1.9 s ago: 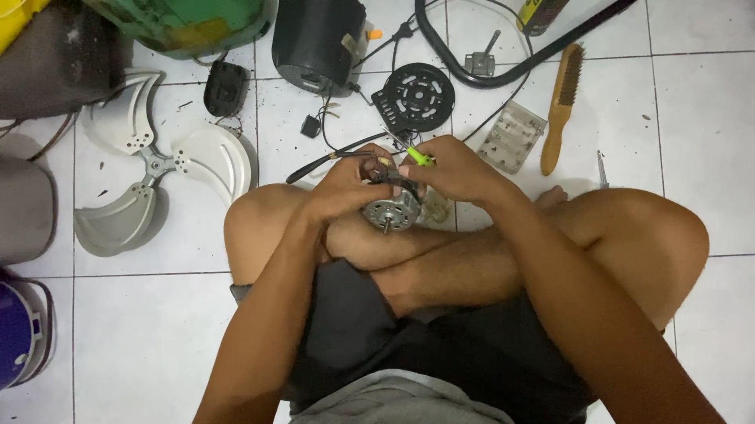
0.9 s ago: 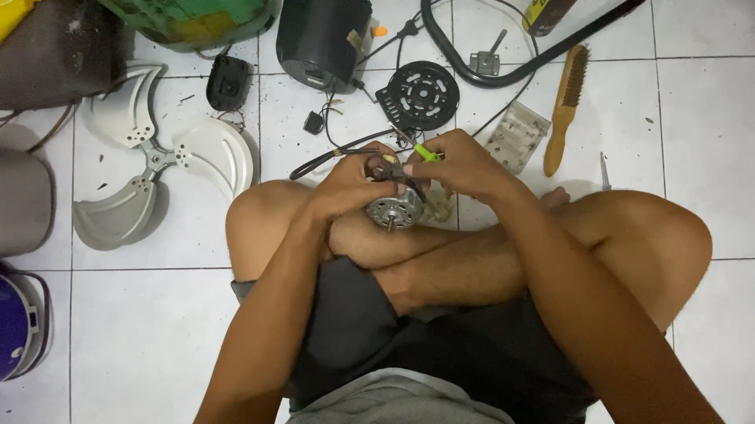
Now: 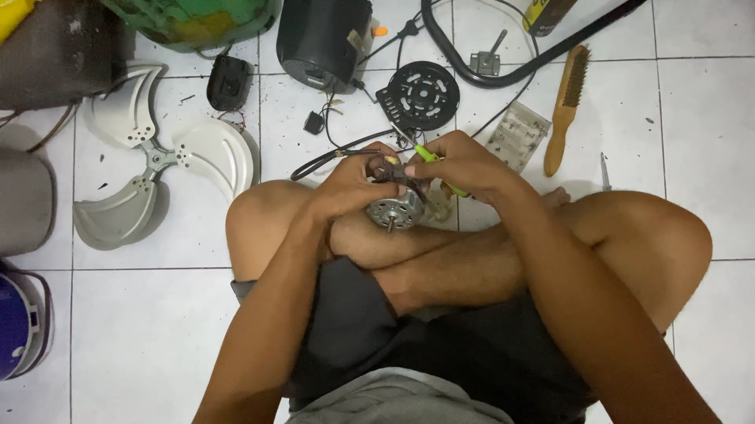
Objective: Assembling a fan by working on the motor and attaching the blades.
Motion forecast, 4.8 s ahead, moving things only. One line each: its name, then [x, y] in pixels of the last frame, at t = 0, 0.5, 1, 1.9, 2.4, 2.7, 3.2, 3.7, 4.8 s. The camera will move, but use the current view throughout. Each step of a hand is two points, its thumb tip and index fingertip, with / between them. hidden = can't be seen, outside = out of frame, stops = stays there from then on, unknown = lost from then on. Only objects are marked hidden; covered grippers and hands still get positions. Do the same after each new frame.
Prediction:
silver metal fan motor: [394, 200] [395, 199] [395, 197] [392, 194] [385, 172] [379, 155] [388, 163] [392, 167] [393, 167]
green-handled screwdriver: [423, 153] [422, 149] [421, 160] [430, 166] [430, 186] [430, 159] [435, 157] [428, 164] [431, 167]
left hand: [401, 194]/[399, 167] [397, 195]/[401, 167] [397, 192]/[399, 177] [403, 179]/[395, 172] [387, 158]/[382, 146] [379, 142]/[368, 128] [386, 148]/[378, 141] [389, 154]/[378, 150] [383, 153]/[375, 143]
right hand: [410, 169]/[412, 172] [407, 161]/[414, 170] [413, 167]/[412, 164] [417, 176]/[418, 186] [403, 156]/[403, 164] [402, 156]/[401, 154] [400, 168]/[415, 159] [404, 175]/[417, 159] [436, 171]/[429, 162]

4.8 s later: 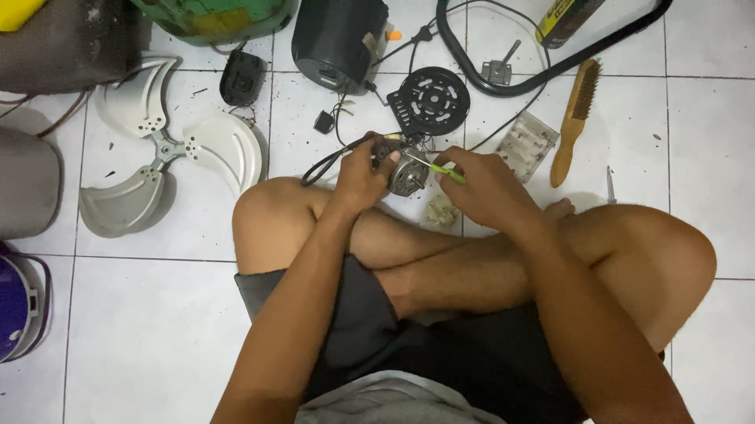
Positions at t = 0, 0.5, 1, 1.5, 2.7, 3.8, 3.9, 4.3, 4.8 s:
green-handled screwdriver: [441, 170] [439, 170] [437, 173] [436, 171] [435, 185] stops
right hand: [446, 174]/[439, 164] [439, 177]/[436, 168] [440, 178]/[434, 172] [441, 180]/[435, 167] [433, 196]/[449, 189] [434, 193]/[447, 190] [437, 190]/[447, 196] [437, 191]/[447, 200] [440, 185]/[442, 197]

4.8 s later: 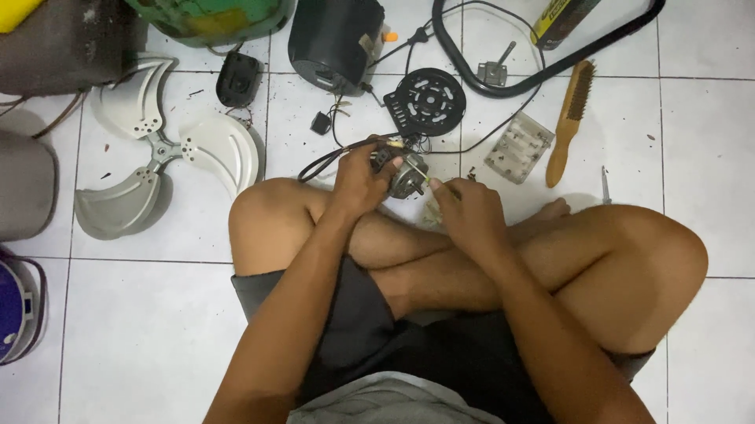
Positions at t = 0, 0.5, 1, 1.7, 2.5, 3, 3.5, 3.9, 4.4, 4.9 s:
right hand: [439, 185]/[440, 197] [430, 192]/[449, 186] [436, 190]/[448, 194] [435, 191]/[444, 186] [433, 186]/[444, 194] [434, 187]/[441, 195] [434, 186]/[429, 181] [432, 191]/[426, 181] [437, 187]/[434, 180] [435, 194]/[435, 179]

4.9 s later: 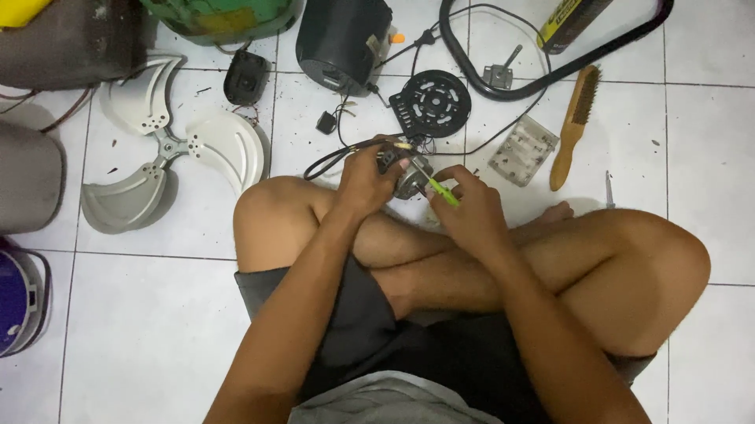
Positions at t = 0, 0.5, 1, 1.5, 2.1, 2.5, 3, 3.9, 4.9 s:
green-handled screwdriver: [435, 184] [436, 182] [434, 185] [431, 189] [434, 184] [433, 185] [436, 190] [438, 192] [456, 160]
right hand: [439, 194]/[439, 179] [443, 188]/[438, 180] [434, 194]/[445, 191] [432, 194]/[426, 181] [429, 188]/[430, 172] [432, 187]/[425, 176] [430, 186]/[425, 177] [427, 183]/[424, 177] [444, 166]/[450, 170]

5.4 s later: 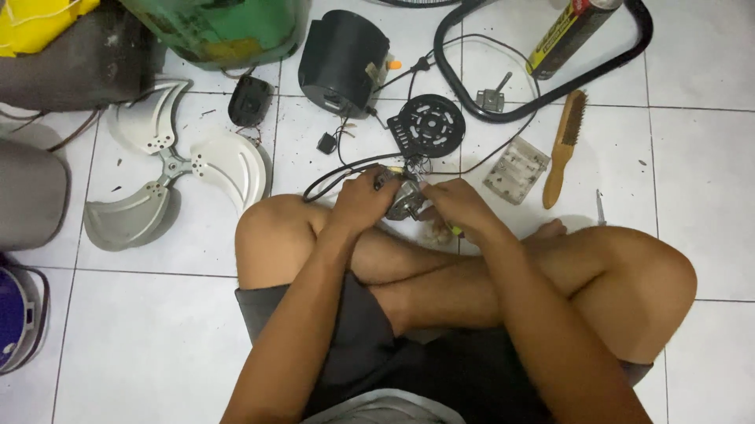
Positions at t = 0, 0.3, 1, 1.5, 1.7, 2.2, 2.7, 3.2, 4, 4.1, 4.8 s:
silver metal fan motor: [403, 197] [402, 196] [407, 174] [405, 168] [404, 175] [401, 190] [393, 190] stops
green-handled screwdriver: [438, 206] [438, 202] [446, 195] [445, 184] [440, 185] [431, 193] [426, 194] [435, 188] [446, 182] [454, 175] [443, 180]
left hand: [403, 182]/[386, 175] [406, 181]/[384, 176] [400, 169]/[391, 151] [388, 158]/[387, 154] [402, 168]/[396, 151] [412, 199]/[399, 165] [405, 193]/[391, 169] [404, 197]/[392, 170] [406, 204]/[398, 173] [409, 206]/[401, 173] [402, 196]/[392, 172]
right hand: [422, 185]/[428, 196] [418, 183]/[431, 191] [431, 161]/[429, 173] [423, 180]/[424, 160] [416, 172]/[422, 164] [409, 195]/[429, 182] [418, 204]/[424, 185] [434, 205]/[431, 205] [440, 195]/[437, 192] [436, 186]/[434, 181] [429, 195]/[432, 192]

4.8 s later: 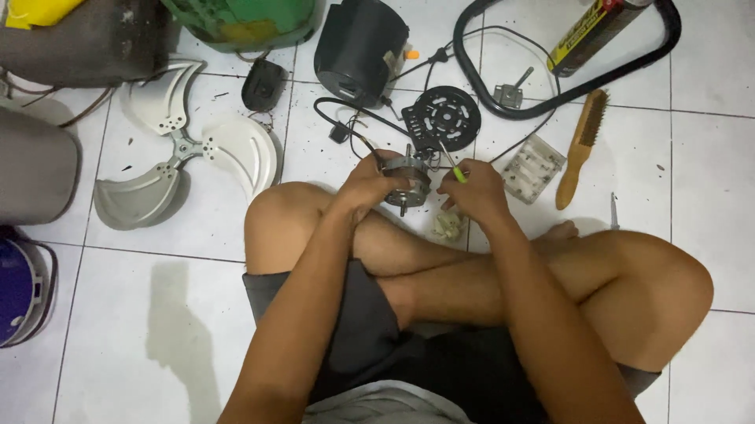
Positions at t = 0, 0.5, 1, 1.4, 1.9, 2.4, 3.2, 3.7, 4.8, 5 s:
silver metal fan motor: [407, 181] [405, 182] [403, 179] [399, 177] [412, 163] [406, 160] [408, 175] [413, 179] [406, 182] [405, 179]
green-handled screwdriver: [458, 173] [456, 178] [449, 180] [451, 178] [458, 189] [458, 179] [444, 180] stops
left hand: [416, 187]/[406, 162] [413, 187]/[403, 162] [416, 181]/[401, 162] [411, 181]/[395, 163] [402, 160]/[397, 148] [381, 157]/[391, 147] [383, 150]/[359, 152] [412, 199]/[410, 157] [409, 187]/[403, 157] [407, 186]/[402, 157]
right hand: [443, 188]/[445, 184] [446, 195]/[450, 187] [442, 197]/[442, 193] [451, 186]/[449, 183] [445, 142]/[436, 163] [427, 166]/[435, 141] [416, 183]/[423, 151] [416, 187]/[421, 160] [449, 200]/[445, 198] [450, 195]/[447, 194]

